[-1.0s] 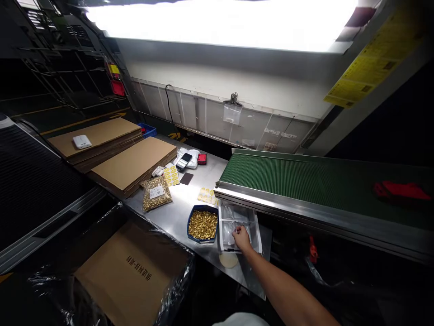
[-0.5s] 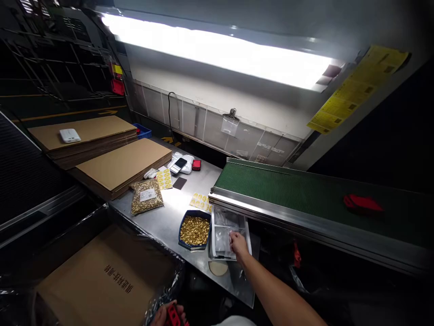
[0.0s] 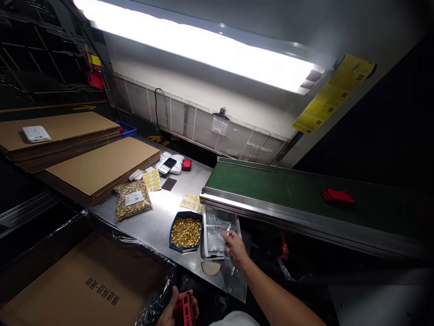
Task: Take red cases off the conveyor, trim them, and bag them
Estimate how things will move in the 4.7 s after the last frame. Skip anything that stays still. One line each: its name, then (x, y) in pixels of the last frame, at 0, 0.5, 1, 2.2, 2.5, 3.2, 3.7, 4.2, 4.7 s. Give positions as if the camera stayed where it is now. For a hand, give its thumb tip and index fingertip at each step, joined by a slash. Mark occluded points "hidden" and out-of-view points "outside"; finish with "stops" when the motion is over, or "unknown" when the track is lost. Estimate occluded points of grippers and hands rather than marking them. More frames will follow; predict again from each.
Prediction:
red plastic case: (184, 311) outside outside outside outside outside outside outside outside
clear plastic bag: (220, 234) (230, 283) (257, 320) outside outside outside outside outside outside
left hand: (181, 284)/(191, 295) (225, 282)/(226, 303) outside outside outside outside outside outside outside
right hand: (223, 230)/(225, 237) (233, 296)/(228, 279) outside outside outside outside outside outside outside

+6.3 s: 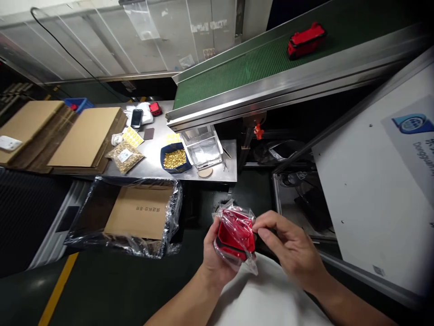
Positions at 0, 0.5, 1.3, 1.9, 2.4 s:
red plastic case: (235, 235) (227, 226) (233, 236) (244, 240) (244, 246)
clear plastic bag: (235, 232) (227, 220) (233, 227) (242, 236) (242, 243)
left hand: (220, 217)/(244, 221) (210, 212)/(238, 209) (216, 221)/(229, 197) (235, 216)/(245, 224) (234, 221)/(244, 230)
right hand: (260, 233)/(258, 232) (250, 246)/(249, 247) (259, 241)/(263, 257) (254, 250)/(251, 241) (253, 255)/(252, 252)

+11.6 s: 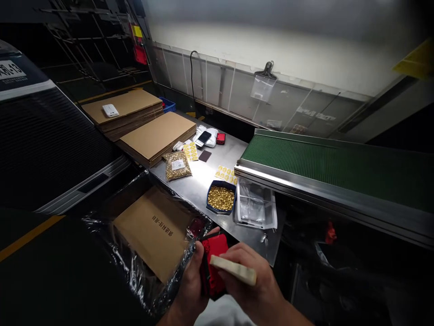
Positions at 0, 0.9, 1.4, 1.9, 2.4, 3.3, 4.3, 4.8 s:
red plastic case: (215, 264) (224, 263) (216, 274) (214, 273) (225, 290) (234, 311) (231, 288) (209, 281)
flat beige scraper: (234, 269) (274, 247) (247, 233) stops
left hand: (197, 240)/(213, 230) (202, 238)/(223, 226) (194, 252)/(216, 249) (229, 303)/(201, 241) outside/(211, 249) (201, 317)/(213, 263) (202, 260)/(229, 249) (189, 259)/(204, 246)
right hand: (225, 273)/(221, 266) (262, 244)/(263, 243) (246, 231)/(243, 237) (231, 249)/(226, 245) (244, 302)/(238, 266) outside/(253, 256) (245, 258)/(217, 319) (267, 237)/(273, 239)

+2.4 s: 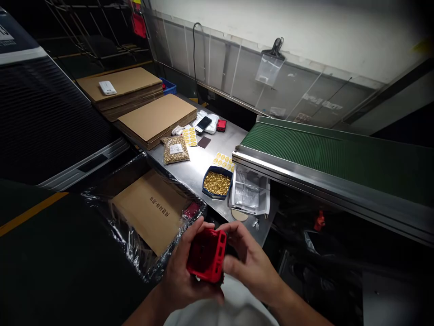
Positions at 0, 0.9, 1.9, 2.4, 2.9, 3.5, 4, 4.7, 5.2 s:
red plastic case: (207, 254) (214, 267) (213, 256) (194, 252) (207, 252) (218, 246) (213, 247) (220, 253) (221, 257)
small metal trimmer: (256, 223) (256, 223) (256, 223) (256, 223) (262, 230) (229, 236) (209, 238) (237, 236) (246, 230)
left hand: (217, 299)/(198, 222) (180, 271)/(198, 232) (190, 231)/(217, 224) (178, 231)/(194, 222) (177, 231)/(203, 221) (196, 223)/(219, 220) (192, 226)/(215, 222) (198, 223)/(222, 221) (201, 222)/(228, 225)
right hand: (223, 264)/(223, 237) (224, 296)/(238, 229) (232, 234)/(200, 281) (258, 221)/(263, 224) (259, 231)/(262, 233) (232, 240)/(225, 247) (214, 237)/(208, 252) (241, 230)/(234, 246) (247, 235)/(241, 235)

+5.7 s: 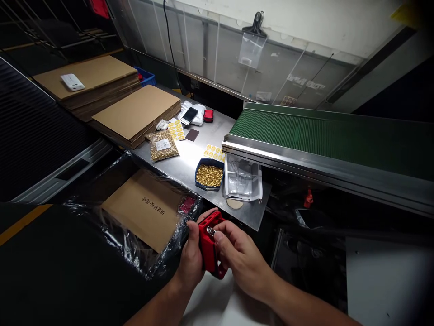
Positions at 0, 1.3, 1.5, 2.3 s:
red plastic case: (213, 244) (218, 253) (220, 255) (221, 263)
small metal trimmer: (211, 233) (213, 232) (213, 234) (221, 231)
left hand: (193, 220)/(215, 212) (196, 219)/(224, 222) (199, 218)/(228, 226) (203, 220)/(231, 237)
right hand: (216, 231)/(212, 241) (221, 236)/(215, 231) (218, 238)/(212, 233) (228, 237)/(223, 229)

